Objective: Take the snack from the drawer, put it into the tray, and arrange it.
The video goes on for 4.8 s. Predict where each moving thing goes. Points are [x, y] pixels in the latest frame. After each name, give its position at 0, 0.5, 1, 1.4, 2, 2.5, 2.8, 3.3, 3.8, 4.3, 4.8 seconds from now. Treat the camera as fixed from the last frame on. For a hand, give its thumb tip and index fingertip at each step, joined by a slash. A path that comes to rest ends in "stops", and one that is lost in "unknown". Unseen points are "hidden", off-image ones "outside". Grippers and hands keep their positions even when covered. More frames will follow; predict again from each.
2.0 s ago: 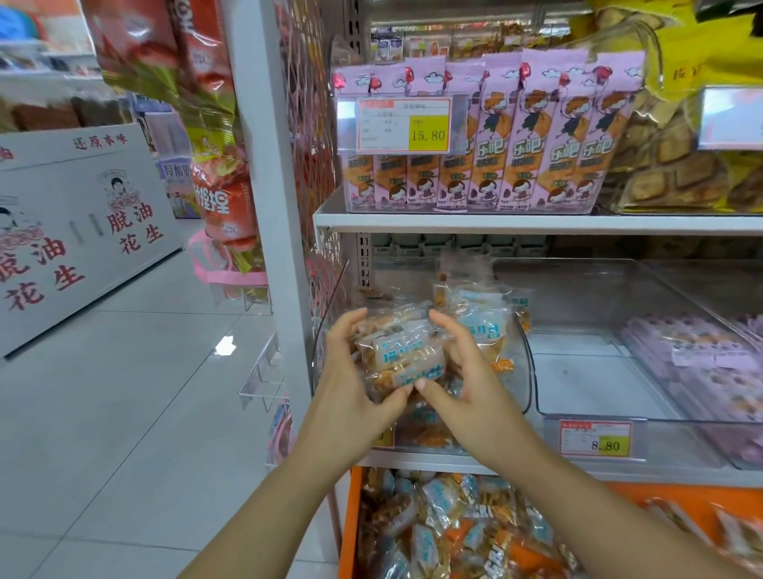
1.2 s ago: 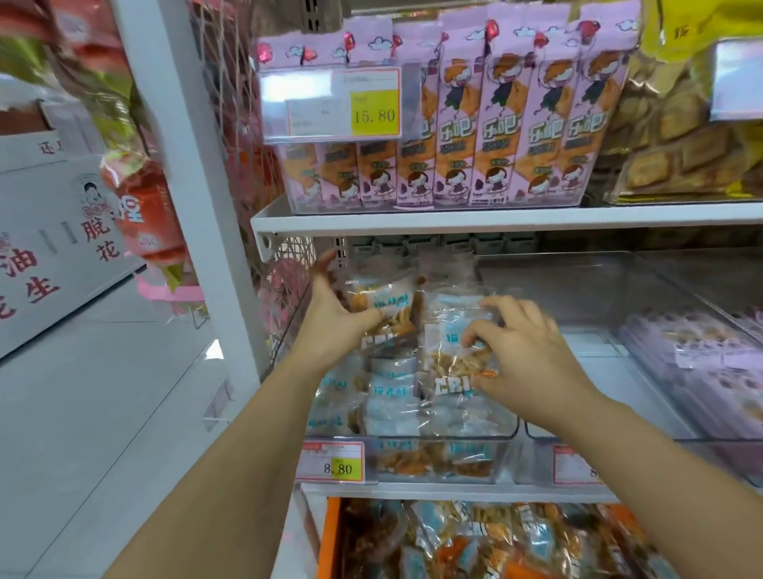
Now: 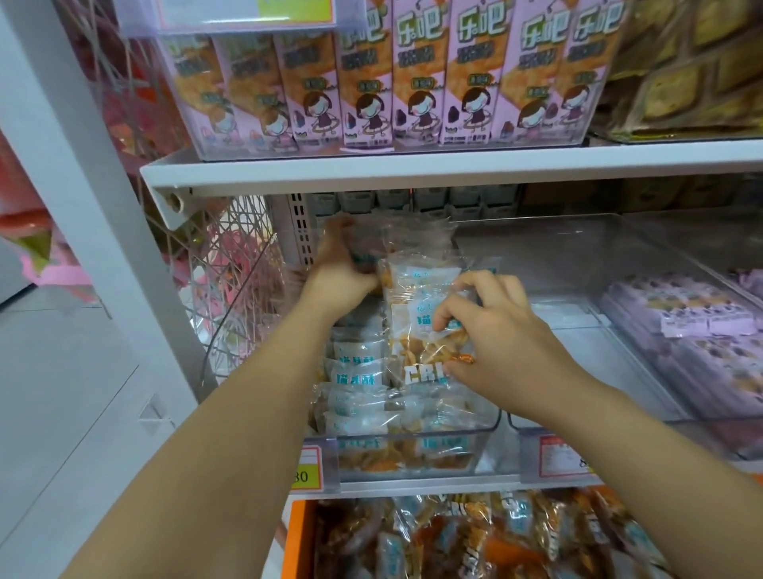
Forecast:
bunch of clear snack packets with blue labels: hidden hidden hidden hidden outside outside outside outside outside [654, 334] [678, 340]
left hand: [384, 280]/[355, 224] [353, 271]/[334, 218] [354, 280]/[321, 228] [448, 546]/[469, 525] outside outside outside outside outside [646, 322]/[645, 299] [643, 380]/[608, 298]
right hand: [440, 354]/[432, 321] [441, 354]/[432, 324] [435, 357]/[441, 325] [538, 560]/[537, 559] outside outside outside outside outside/[653, 534] [699, 352]/[688, 334] [716, 333]/[716, 320]

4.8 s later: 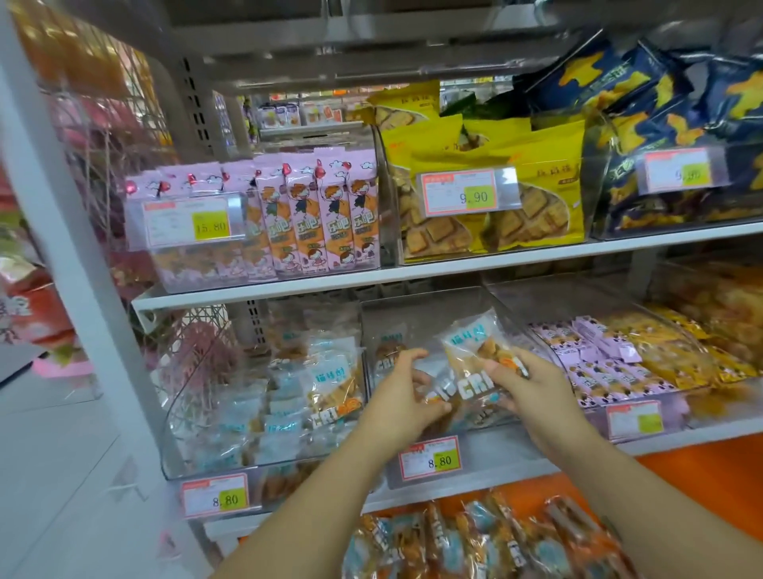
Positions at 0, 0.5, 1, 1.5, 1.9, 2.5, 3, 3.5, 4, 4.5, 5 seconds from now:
bunch of clear snack packets with blue labels: [469, 370] [431, 368] [396, 374] [250, 401] [258, 359] [285, 366] [285, 362] [277, 354] stops
pair of clear snack packets with blue labels: hidden hidden hidden [492, 399] [492, 399] [492, 399] [492, 399] [492, 399] [474, 407] [394, 344] [245, 382]
left hand: [452, 398]/[433, 348] [362, 360]/[376, 339] [354, 377]/[366, 394] [256, 417]/[246, 394] [253, 359]/[237, 356] [278, 362]/[264, 353] [280, 372]/[254, 322] [276, 378]/[263, 331] [329, 392]/[335, 371] [345, 394]/[345, 365] [233, 387]/[235, 370]
right hand: [480, 363]/[473, 355] [456, 377]/[449, 359] [395, 368]/[394, 353] [260, 406]/[276, 326] [325, 389]/[319, 343] [324, 394]/[323, 336] [331, 415]/[317, 363] [361, 390]/[363, 370] [485, 413]/[464, 393] [405, 375]/[396, 327] [280, 402]/[255, 354]

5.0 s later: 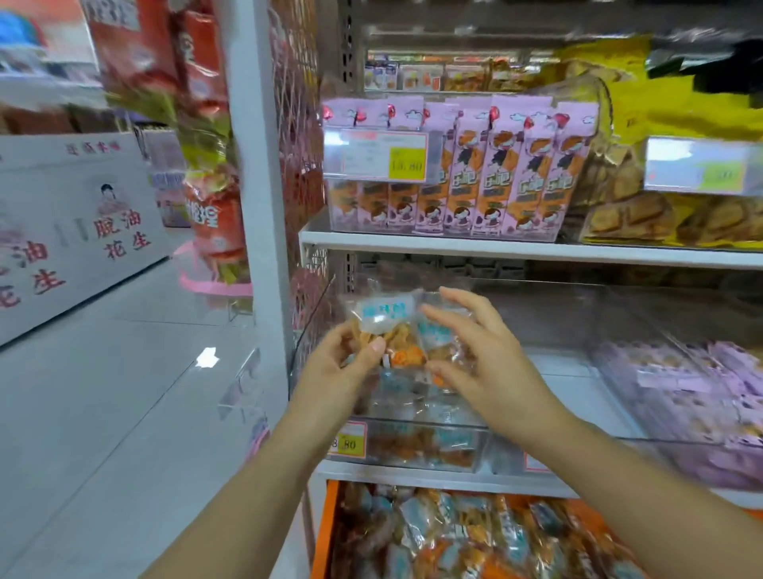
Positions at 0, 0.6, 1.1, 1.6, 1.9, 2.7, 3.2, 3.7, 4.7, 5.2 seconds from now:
pair of clear snack packets with blue labels: [405, 334] [424, 348] [395, 351] [417, 357] [423, 354] [440, 348] [440, 348] hidden hidden hidden
clear snack packet with blue label: hidden hidden hidden hidden hidden [533, 425] [550, 355] [446, 361] [469, 329] [462, 358]
left hand: [385, 337]/[376, 320] [385, 347]/[368, 318] [358, 329]/[367, 327] [399, 379]/[398, 334] [398, 375]/[395, 335] [438, 379]/[440, 361] [437, 370]/[443, 349] [427, 353]/[428, 317] [427, 318]/[433, 307] [467, 400]/[468, 350]
right hand: [427, 361]/[417, 307] [454, 356]/[450, 322] [390, 359]/[389, 329] [457, 378]/[455, 342] [464, 365]/[462, 316] [527, 432]/[528, 410] [557, 354]/[564, 312] [467, 371]/[460, 313] [476, 333]/[499, 322] [461, 371]/[473, 368]

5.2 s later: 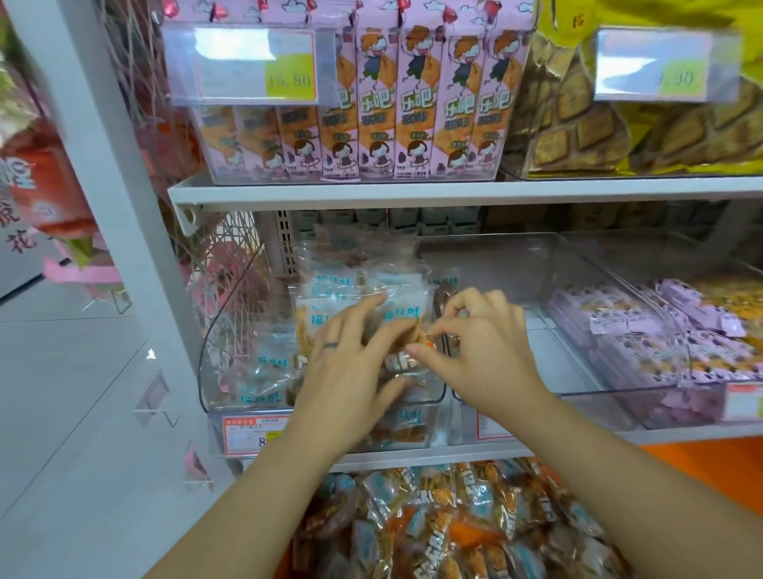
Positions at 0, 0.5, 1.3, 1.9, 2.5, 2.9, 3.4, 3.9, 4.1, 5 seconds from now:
clear snack packet with blue label: hidden [465, 338] [476, 279] [298, 307] [311, 329] [339, 337] [328, 340] stops
clear snack packet with blue label: [444, 293] [444, 293] hidden hidden hidden hidden hidden [447, 288] [447, 294] [483, 291]
left hand: [412, 375]/[409, 318] [401, 378]/[415, 323] [408, 372]/[413, 323] [287, 327]/[280, 279] [305, 339]/[286, 274] [333, 349]/[317, 293] [333, 348]/[304, 284] [339, 330]/[326, 283] stops
right hand: [401, 344]/[418, 338] [469, 344]/[477, 307] [504, 292]/[475, 274] [326, 296]/[332, 248] [316, 349]/[334, 314] [387, 353]/[367, 303] [396, 337]/[400, 307] [442, 301]/[448, 273] [446, 317]/[448, 280] [499, 287]/[501, 260]

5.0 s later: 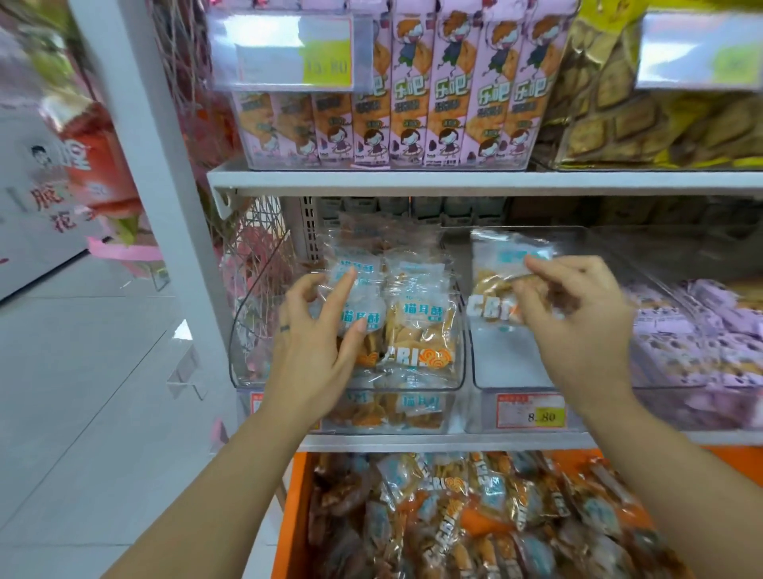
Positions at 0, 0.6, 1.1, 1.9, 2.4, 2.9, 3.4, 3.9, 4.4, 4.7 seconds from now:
clear snack packet with blue label: [507, 282] [419, 333] [415, 335] [410, 341] stops
bunch of clear snack packets with blue labels: hidden hidden hidden [502, 569] outside outside outside outside outside outside
left hand: [362, 317]/[352, 265] [394, 369]/[402, 329] [402, 370]/[406, 319] [461, 532]/[462, 488] outside/[477, 524] outside/[489, 537] outside/[488, 538] outside/[496, 570] outside/[504, 566] [534, 570]/[545, 552]
right hand: [524, 279]/[527, 252] [428, 374]/[424, 319] [419, 376]/[416, 317] [536, 555]/[521, 489] outside/[543, 520] outside/[517, 540] outside/[502, 529] outside/[489, 553] outside/[520, 572] outside/[580, 561]

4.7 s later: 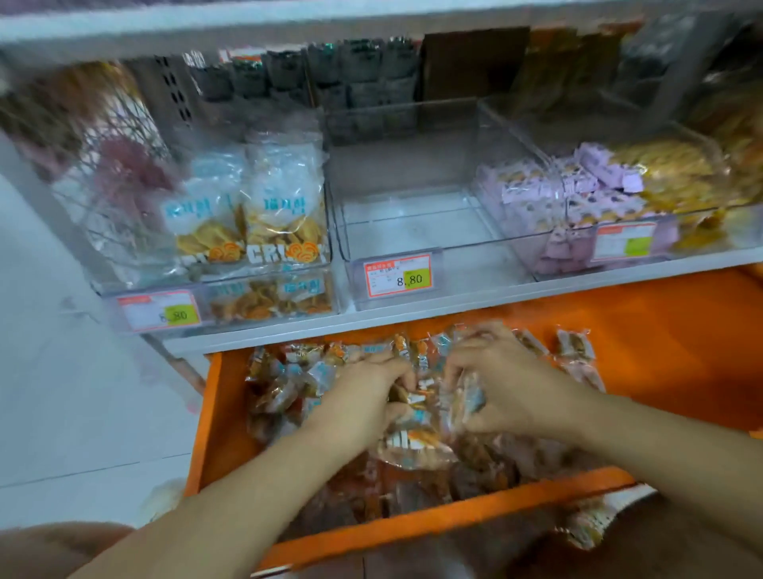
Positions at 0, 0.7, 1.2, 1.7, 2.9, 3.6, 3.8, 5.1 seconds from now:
bunch of clear snack packets with blue labels: [429, 418] [454, 175] [450, 200] [436, 219] [166, 226] [187, 227] [179, 223] [191, 227]
left hand: [411, 407]/[416, 390] [432, 180]/[437, 156] [463, 219]/[452, 226] [467, 235]/[455, 149] [183, 251]/[138, 162] [205, 246]/[142, 175] [196, 248]/[142, 165] [182, 265]/[171, 181]
right hand: [453, 424]/[441, 390] [459, 195]/[482, 156] [454, 197]/[474, 162] [439, 222]/[436, 177] [205, 219]/[175, 188] [216, 256]/[202, 185] [258, 255]/[242, 196] [240, 261]/[186, 205]

